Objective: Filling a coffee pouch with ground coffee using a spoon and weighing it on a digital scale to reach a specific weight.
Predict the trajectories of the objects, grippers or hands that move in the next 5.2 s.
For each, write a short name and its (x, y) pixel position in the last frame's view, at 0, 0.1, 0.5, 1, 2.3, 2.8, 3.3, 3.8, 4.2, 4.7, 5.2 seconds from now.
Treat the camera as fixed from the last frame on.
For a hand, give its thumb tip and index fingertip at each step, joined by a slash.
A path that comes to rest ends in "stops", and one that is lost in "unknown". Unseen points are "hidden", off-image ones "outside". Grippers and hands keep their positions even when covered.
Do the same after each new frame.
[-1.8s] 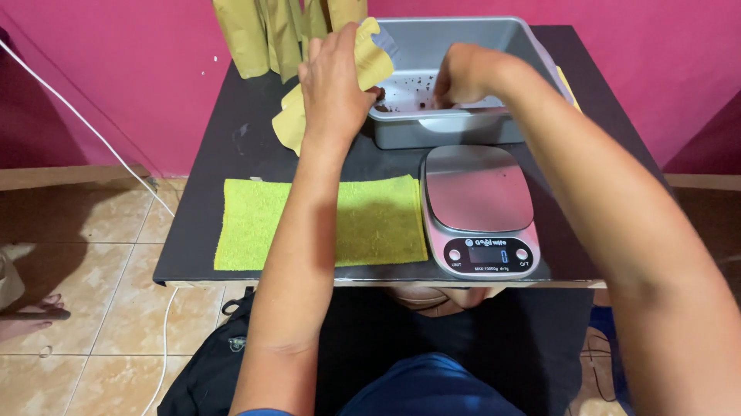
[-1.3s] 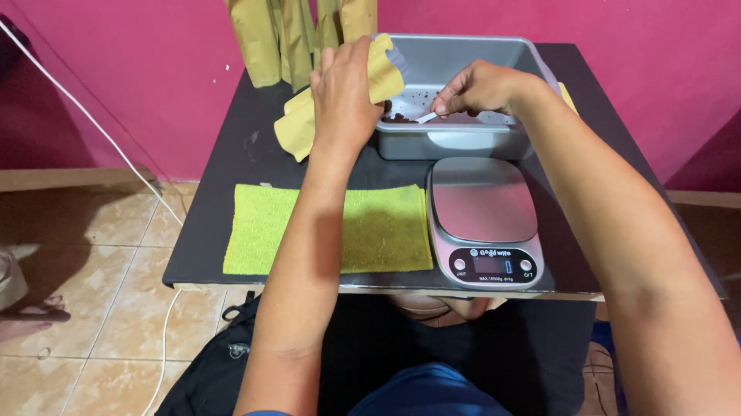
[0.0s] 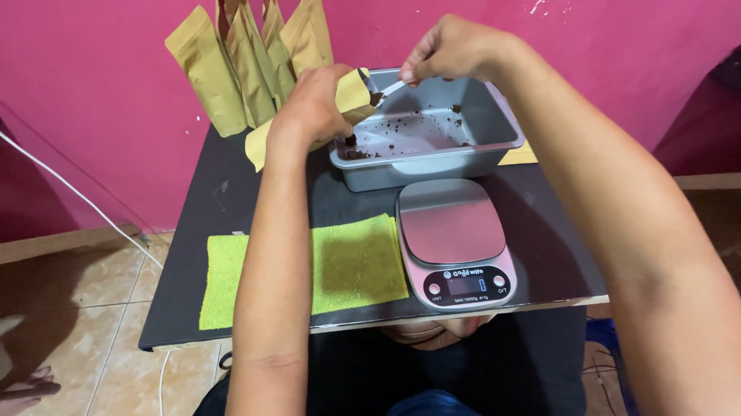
open yellow-brown paper pouch: (315, 118) (313, 118) (319, 114) (297, 116) stops
white plastic spoon: (394, 88) (380, 84) (363, 61) (436, 71) (489, 98) (524, 72) (529, 61) (519, 41) (515, 48) (511, 56) (475, 106)
gray plastic tub: (424, 127) (424, 127) (424, 127) (424, 127) (424, 113) (444, 89) (450, 80) (435, 59) (445, 62) (444, 64) (470, 61)
left hand: (346, 136)/(351, 67) (346, 132)/(355, 74) (339, 125)/(324, 61) (318, 95)/(287, 70) (377, 117)/(371, 88) (369, 121)/(331, 98) (371, 132)/(361, 129) (374, 134)/(374, 135) (380, 137)/(381, 134) (382, 139)/(384, 136) (388, 127)/(390, 125)
right hand: (403, 79)/(404, 78) (387, 79)/(385, 73) (373, 52)/(371, 45) (446, 64)/(447, 57) (505, 101)/(501, 95) (542, 80)/(538, 76) (551, 64)/(547, 65) (545, 47)/(546, 61) (540, 47)/(532, 42) (558, 54)/(552, 51) (501, 93)/(485, 94)

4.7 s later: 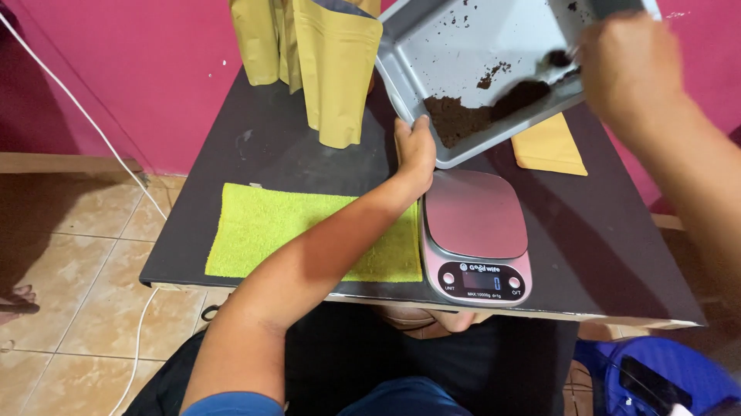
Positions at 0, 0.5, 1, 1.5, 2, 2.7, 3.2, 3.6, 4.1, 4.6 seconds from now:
open yellow-brown paper pouch: (337, 72) (337, 72) (337, 72) (337, 72) (337, 72) (342, 59) (370, 62) (399, 81) (404, 81) (406, 81)
white plastic spoon: (572, 58) (524, 103) (472, 122) (448, 144) (460, 127) (505, 117) (524, 117) (556, 94) (536, 60) (475, 52)
gray plastic tub: (504, 52) (532, 53) (522, 62) (506, 103) (504, 112) stops
left hand: (420, 119)/(421, 117) (430, 108)/(431, 106) (422, 83)/(401, 78) (428, 93)/(401, 90) (418, 90)/(395, 112) (399, 56)/outside (399, 48)/(394, 7) (440, 97)/(457, 29) (451, 107)/(473, 38) (451, 108)/(474, 35)
right hand: (623, 65)/(617, 61) (554, 95)/(537, 93) (480, 124)/(477, 120) (456, 142)/(453, 141) (472, 125)/(468, 125) (520, 118)/(516, 117) (541, 113)/(533, 122) (574, 90)/(566, 95) (557, 56)/(550, 57) (480, 52)/(479, 44)

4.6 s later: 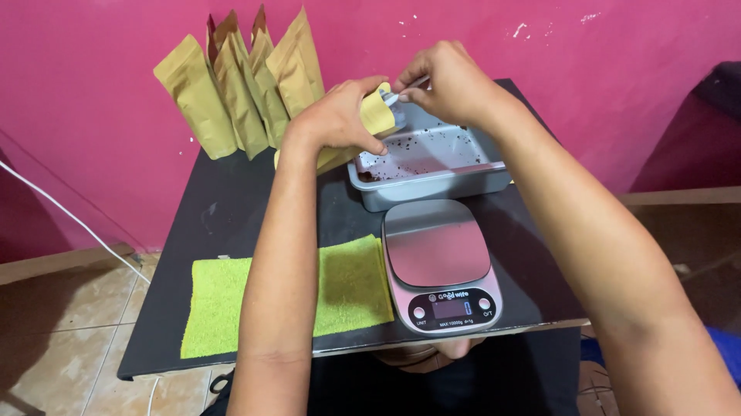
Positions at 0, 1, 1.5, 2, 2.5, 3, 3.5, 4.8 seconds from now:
white plastic spoon: (395, 97) (408, 141) (429, 138) (422, 151) (414, 166) (463, 118) (454, 88) hidden
left hand: (384, 151)/(391, 82) (377, 146)/(330, 73) (373, 150)/(338, 85) (385, 161)/(357, 89) (390, 158)/(356, 88) (395, 159)/(355, 99) (395, 158)/(355, 100) (395, 154)/(349, 100)
right hand: (399, 97)/(396, 90) (422, 138)/(416, 139) (450, 131)/(439, 133) (417, 170)/(405, 176) (428, 163)/(418, 164) (481, 114)/(475, 118) (470, 81)/(473, 92) unknown

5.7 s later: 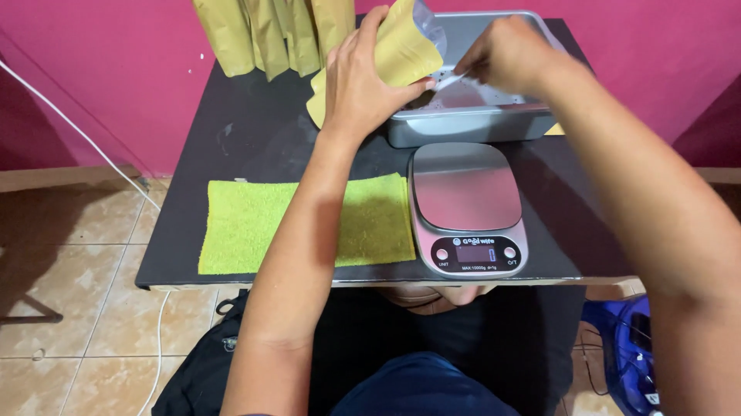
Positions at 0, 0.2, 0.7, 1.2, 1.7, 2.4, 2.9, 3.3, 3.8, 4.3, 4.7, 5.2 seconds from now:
open yellow-brown paper pouch: (382, 67) (378, 64) (380, 63) (377, 65) (380, 64) (377, 67) (362, 68) (335, 64) stops
white plastic spoon: (449, 80) (497, 83) (480, 86) (463, 89) (533, 21) (442, 13) outside (533, 55) (535, 64) (586, 22) (590, 18) outside
gray plastic tub: (480, 81) (480, 81) (480, 81) (480, 81) (480, 81) (480, 81) (480, 81) (473, 78) (477, 78) (501, 32) (496, 35) outside
left hand: (430, 85)/(388, 14) (430, 85)/(387, 14) (429, 86)/(389, 13) (434, 88)/(388, 13) (435, 90)/(394, 16) (433, 87)/(387, 14) (406, 52)/(353, 6) (373, 29)/(299, 9) (422, 41)/(377, 3) (410, 83)/(404, 36) (407, 93)/(402, 90) (430, 81)/(417, 80)
right hand: (485, 77)/(458, 77) (525, 70)/(504, 72) (462, 104)/(441, 113) (492, 90)/(471, 85) (567, 23)/(548, 19) (477, 6)/(453, 4) (533, 7)/outside (559, 60)/(555, 49) (551, 72)/(553, 62) (603, 40)/(607, 24) (617, 25)/(610, 23) (660, 4)/outside

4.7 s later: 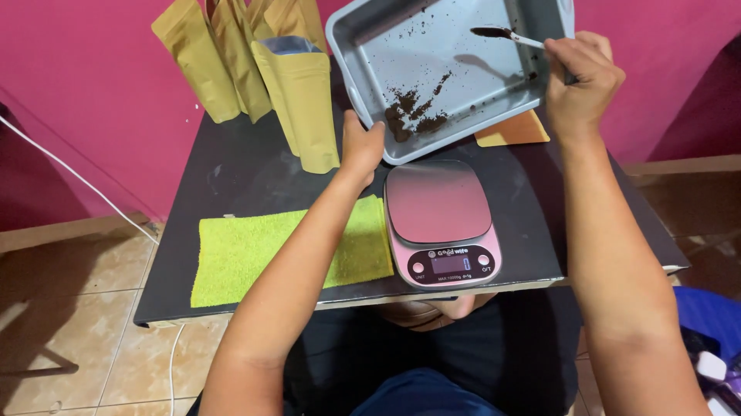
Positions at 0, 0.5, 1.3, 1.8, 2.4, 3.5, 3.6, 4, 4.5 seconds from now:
white plastic spoon: (526, 40) outside (444, 69) (435, 105) (460, 105) (439, 132) (442, 127) (451, 111) (467, 96)
gray plastic tub: (446, 64) (458, 33) (481, 46) (486, 47) (473, 52) (459, 95) (457, 99) (450, 104) (458, 102)
left hand: (376, 122)/(371, 119) (394, 110)/(382, 110) (394, 104)/(382, 103) (391, 107)/(380, 105) (382, 103)/(373, 98) (381, 112)/(374, 112) (379, 113)/(372, 115) (376, 107)/(374, 125) (364, 55)/(295, 33)
right hand: (552, 44)/(544, 43) (578, 24)/(548, 18) (474, 56)/(453, 62) (464, 95)/(449, 98) (493, 94)/(474, 93) (456, 131)/(449, 120) (459, 126)/(451, 116) (471, 111)/(463, 106) (488, 93)/(480, 87)

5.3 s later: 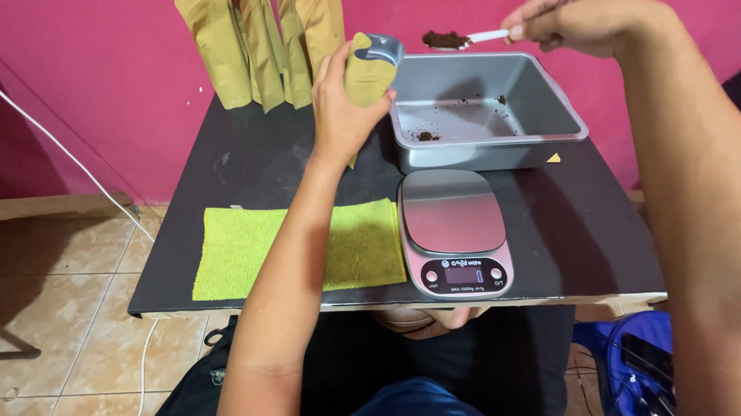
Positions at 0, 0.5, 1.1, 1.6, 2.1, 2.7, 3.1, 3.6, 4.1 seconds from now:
open yellow-brown paper pouch: (362, 95) (362, 94) (348, 90) (359, 85) (359, 87) (363, 88) (364, 93) (369, 97) (345, 92)
white plastic spoon: (486, 36) (415, 37) (489, 41) (446, 129) (479, 134) (451, 130) (484, 76) (432, 30) outside
left hand: (391, 91)/(353, 41) (403, 99)/(360, 40) (379, 93)/(331, 53) (392, 114)/(323, 62) (398, 113)/(321, 71) (396, 109)/(336, 65) (402, 102)/(348, 56) (406, 106)/(354, 55) (370, 83)/(325, 56)
right hand: (516, 36)/(503, 39) (442, 22)/(431, 26) (519, 35)/(507, 31) (464, 131)/(453, 124) (490, 134)/(481, 133) (474, 128)/(462, 121) (515, 77)/(504, 70) (456, 18)/(451, 17) outside

